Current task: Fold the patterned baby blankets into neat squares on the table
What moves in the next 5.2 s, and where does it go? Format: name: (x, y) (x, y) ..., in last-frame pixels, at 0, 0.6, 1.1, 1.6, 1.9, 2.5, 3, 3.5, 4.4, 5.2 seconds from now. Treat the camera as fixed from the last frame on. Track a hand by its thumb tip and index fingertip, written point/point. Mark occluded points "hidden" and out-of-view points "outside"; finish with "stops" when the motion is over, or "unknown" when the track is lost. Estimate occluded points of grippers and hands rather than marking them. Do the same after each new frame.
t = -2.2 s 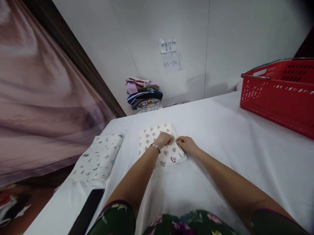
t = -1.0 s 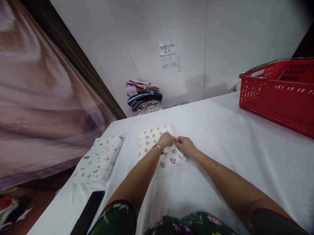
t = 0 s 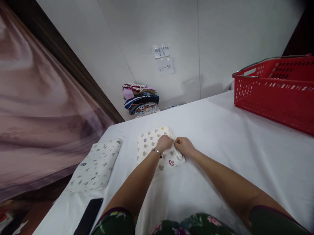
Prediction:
left hand: (171, 142)/(171, 145) (172, 141)/(171, 144) (171, 140)/(171, 144) (174, 140)/(171, 145) (172, 140)/(171, 144) (152, 144)/(151, 141) (153, 152)/(151, 146) (146, 152)/(141, 147) (145, 153)/(141, 147) (139, 139)/(139, 137)
right hand: (177, 144)/(176, 146) (177, 142)/(176, 144) (176, 144)/(176, 145) (175, 143)/(175, 145) (177, 141)/(176, 143) (172, 143)/(170, 142) (159, 159)/(163, 146) (169, 137)/(172, 139) (170, 132)/(171, 134) (167, 128)/(169, 130)

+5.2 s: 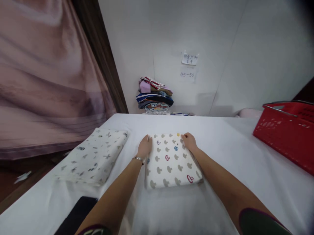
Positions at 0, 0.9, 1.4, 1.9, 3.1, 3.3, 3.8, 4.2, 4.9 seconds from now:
cream mushroom-print baby blanket: (171, 159) (171, 158) (170, 157) (171, 158) (169, 168) stops
left hand: (151, 138)/(149, 136) (161, 144)/(159, 137) (166, 152)/(163, 144) (154, 159)/(150, 153) (190, 198)/(191, 183) (190, 192)/(191, 182) (190, 187)/(188, 178) (191, 197)/(192, 182) (179, 174)/(177, 159)
right hand: (182, 135)/(183, 138) (182, 136)/(183, 133) (172, 158)/(176, 146) (194, 158)/(194, 152) (196, 183)/(197, 182) (194, 185)/(195, 185) (192, 189)/(195, 189) (191, 190)/(192, 189) (194, 184)/(191, 179)

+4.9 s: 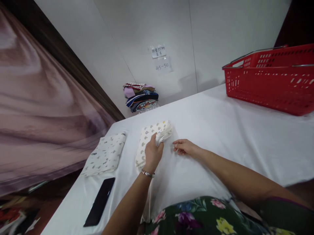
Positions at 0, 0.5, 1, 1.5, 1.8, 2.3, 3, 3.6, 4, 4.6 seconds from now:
cream mushroom-print baby blanket: (154, 142) (154, 143) (155, 142) (155, 143) (156, 143) (159, 143) (163, 146) stops
left hand: (161, 143)/(157, 134) (165, 148)/(163, 137) (167, 154)/(169, 143) (168, 157)/(171, 145) (168, 160)/(173, 148) (174, 163)/(176, 150) (146, 147)/(143, 144) stops
right hand: (175, 146)/(173, 144) (174, 138)/(172, 139) (174, 132)/(173, 131) (172, 121)/(171, 122) (166, 120)/(167, 123) (173, 119)/(173, 120) (157, 128)/(159, 128) (146, 129)/(147, 130) (150, 127)/(153, 126) (159, 123)/(164, 123)

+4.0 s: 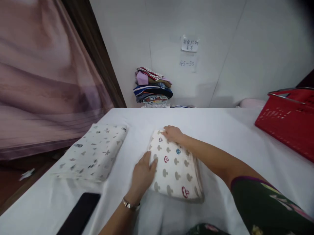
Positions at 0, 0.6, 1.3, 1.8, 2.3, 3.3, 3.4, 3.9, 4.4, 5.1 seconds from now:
cream mushroom-print baby blanket: (173, 162) (173, 161) (174, 161) (173, 163) (174, 165) (174, 165) (173, 165) (176, 172) (179, 176) (176, 170)
left hand: (155, 160)/(151, 152) (155, 161)/(151, 152) (156, 160)/(151, 152) (154, 183)/(146, 164) (147, 186)/(148, 168) (142, 184)/(144, 173) (141, 186)/(144, 172) (145, 196)/(148, 177) (156, 192)/(153, 174) (178, 164)/(173, 153)
right hand: (162, 132)/(164, 131) (175, 131)/(178, 132) (168, 169)/(167, 151) (185, 200)/(176, 182) (192, 200)/(182, 186) (205, 197)/(188, 196) (205, 196)/(188, 194) (213, 200)/(198, 195) (216, 185)/(206, 171) (192, 141)/(195, 146)

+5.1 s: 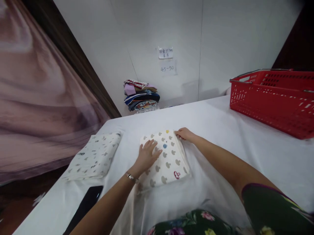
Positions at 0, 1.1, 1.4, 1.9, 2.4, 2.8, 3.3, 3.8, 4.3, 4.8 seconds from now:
left hand: (160, 151)/(158, 144) (174, 144)/(171, 137) (176, 143)/(173, 137) (177, 138)/(172, 141) (173, 139)/(172, 142) (174, 139)/(174, 141) (174, 138)/(173, 140) (173, 141)/(174, 142) (170, 137)/(176, 130) (172, 136)/(175, 136)
right hand: (174, 132)/(177, 136) (175, 134)/(179, 137) (177, 138)/(181, 141) (177, 138)/(179, 139) (176, 138)/(177, 138) (175, 138)/(177, 138) (175, 137)/(175, 138) (174, 143)/(173, 140) (176, 143)/(173, 140) (175, 143)/(178, 135)

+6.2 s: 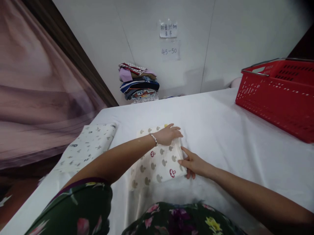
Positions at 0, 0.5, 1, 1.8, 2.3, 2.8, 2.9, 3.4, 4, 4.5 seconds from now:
cream mushroom-print baby blanket: (158, 155) (159, 155) (158, 155) (157, 155) (161, 153) (160, 153) (161, 153) (158, 146) (159, 146) (156, 145)
left hand: (171, 140)/(182, 138) (175, 140)/(176, 144) (176, 141)/(183, 140) (178, 164)/(178, 150) (157, 160)/(156, 151) (141, 147)/(139, 147) (142, 146)/(141, 147) (140, 142)/(138, 143) (140, 128)/(136, 128) (135, 132)/(131, 130)
right hand: (178, 161)/(180, 147) (179, 161)/(179, 149) (182, 160)/(178, 154) (161, 140)/(162, 130) (170, 133)/(172, 126) (169, 130)/(173, 124) (168, 130)/(172, 123) (163, 123)/(169, 114) (165, 123)/(171, 117) (166, 125)/(170, 117)

